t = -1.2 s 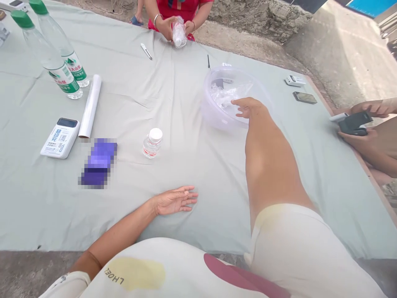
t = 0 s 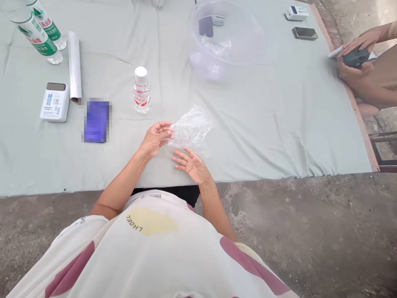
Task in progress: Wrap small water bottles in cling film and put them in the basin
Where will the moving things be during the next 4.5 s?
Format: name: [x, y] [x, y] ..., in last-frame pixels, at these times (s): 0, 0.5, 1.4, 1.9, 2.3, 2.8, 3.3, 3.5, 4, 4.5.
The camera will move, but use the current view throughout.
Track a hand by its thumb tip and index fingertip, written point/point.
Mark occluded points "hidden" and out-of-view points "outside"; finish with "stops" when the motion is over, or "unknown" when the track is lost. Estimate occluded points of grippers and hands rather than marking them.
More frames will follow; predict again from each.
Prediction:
small water bottle with red label: [141, 90] [141, 90] [141, 90] [141, 90] [141, 90] [143, 90] [154, 133] [153, 135] [152, 139] [151, 142]
sheet of clear cling film: [191, 130] [162, 136] [164, 141] [153, 144] [158, 143] [169, 143] [169, 143] [169, 143] [169, 143] [159, 140]
left hand: [173, 132]/[171, 126] [131, 138]/[127, 132] [150, 161]/[149, 131] [144, 163]/[137, 130] [141, 154]/[130, 127] [150, 98]/[142, 83] [159, 136]/[151, 136] [159, 137]/[152, 141] [134, 150]/[130, 150] [136, 153]/[138, 155]
right hand: [193, 155]/[181, 148] [187, 140]/[188, 140] [215, 150]/[214, 148] [163, 144]/[165, 130] [178, 140]/[180, 128] [175, 138]/[173, 130] [152, 146]/[158, 129] [150, 146]/[155, 135] [152, 126]/[155, 121] [139, 119]/[137, 123]

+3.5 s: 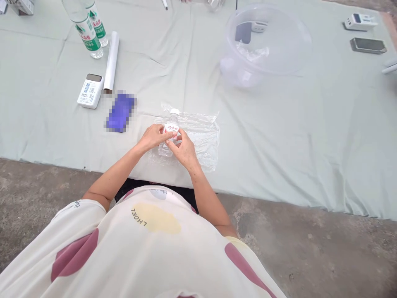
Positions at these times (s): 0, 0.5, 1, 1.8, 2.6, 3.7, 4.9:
small water bottle with red label: [171, 132] [168, 135] [167, 138] [185, 136] [196, 142] [202, 141] [187, 145]
sheet of clear cling film: [189, 140] [189, 140] [177, 136] [197, 138] [212, 138] [211, 137] [195, 141]
left hand: [176, 134]/[168, 138] [150, 143]/[146, 143] [151, 147]/[152, 149] [190, 160]/[192, 152] [198, 163]/[203, 162] [197, 162]/[200, 149] [175, 143]/[180, 143]
right hand: [166, 141]/[172, 132] [171, 123]/[175, 118] [159, 115]/[157, 118] [195, 126]/[193, 133] [199, 127]/[201, 141] [206, 161]/[204, 156] [206, 150]/[199, 148]

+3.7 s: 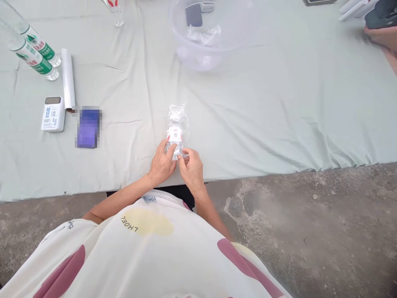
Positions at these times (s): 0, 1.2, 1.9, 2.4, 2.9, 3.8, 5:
small water bottle with red label: [176, 137] [159, 145] [159, 145] [156, 97] [152, 50] [154, 45] [154, 45]
sheet of clear cling film: [177, 132] [163, 140] [158, 145] [155, 98] [151, 50] [154, 45] [154, 45]
left hand: [175, 159]/[175, 145] [145, 147]/[152, 145] [149, 135]/[149, 145] [153, 128]/[164, 129] [157, 132]/[165, 132] [158, 132]/[166, 132] [154, 141]/[160, 140]
right hand: [181, 156]/[180, 151] [175, 146]/[171, 146] [167, 123]/[171, 132] [161, 59]/[169, 72] [145, 14]/[155, 18] unknown

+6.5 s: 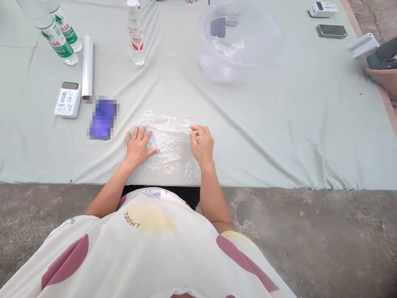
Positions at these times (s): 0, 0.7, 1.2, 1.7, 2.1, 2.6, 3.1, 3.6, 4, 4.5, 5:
small water bottle with red label: [136, 34] [136, 34] [136, 34] [141, 72] [147, 111] [149, 138] [150, 141] [153, 142] [159, 141] [168, 140] [178, 141]
sheet of clear cling film: [167, 144] [169, 141] [170, 144] [170, 144] [170, 144] [170, 144] [170, 144] [170, 145] [174, 147] [181, 141] [187, 137]
left hand: [157, 149]/[152, 132] [157, 144]/[149, 127] [145, 67]/[127, 46] unknown
right hand: [194, 134]/[190, 130] [162, 152]/[159, 141] [176, 150]/[176, 138] [191, 159]/[189, 151] [162, 145]/[168, 131] [149, 148]/[152, 146] [153, 131]/[150, 126] [146, 122]/[141, 127] [164, 124]/[158, 127] [178, 133]/[174, 127] [176, 137]/[183, 128]

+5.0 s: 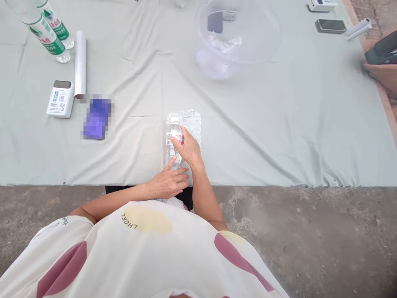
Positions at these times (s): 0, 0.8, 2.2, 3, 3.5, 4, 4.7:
small water bottle with red label: [174, 141] [196, 140] [170, 146] [172, 51] [167, 43] stops
sheet of clear cling film: [183, 137] [198, 139] [166, 145] [172, 51] [167, 43] stops
left hand: [181, 186]/[186, 187] [208, 188]/[212, 183] unknown
right hand: [172, 137]/[179, 127] [196, 130]/[190, 124] [160, 152]/[167, 151] [176, 17]/[182, 25] outside/[199, 4] unknown

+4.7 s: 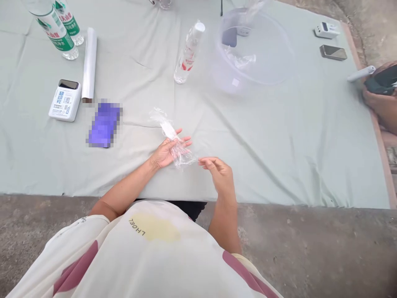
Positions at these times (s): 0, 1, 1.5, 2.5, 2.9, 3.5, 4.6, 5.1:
small water bottle with red label: [164, 3] [164, 3] [164, 3] [164, 3] [164, 3] [174, 48] [150, 160] [155, 183]
sheet of clear cling film: [174, 139] [178, 152] [177, 146] [168, 140] [177, 143] [177, 143] [177, 143] [180, 147]
left hand: [179, 138]/[181, 129] [149, 138]/[147, 136] [165, 144]/[177, 140] [162, 146]/[161, 116] [146, 73]/[130, 49] [165, 58]/[155, 51] [148, 143]/[149, 140] [154, 153]/[154, 144]
right hand: [203, 161]/[198, 162] [209, 153]/[209, 156] [195, 151]/[190, 144] [187, 161]/[184, 149] [201, 165]/[200, 153] [211, 162]/[211, 151] [155, 149]/[163, 137] [136, 130]/[138, 138]

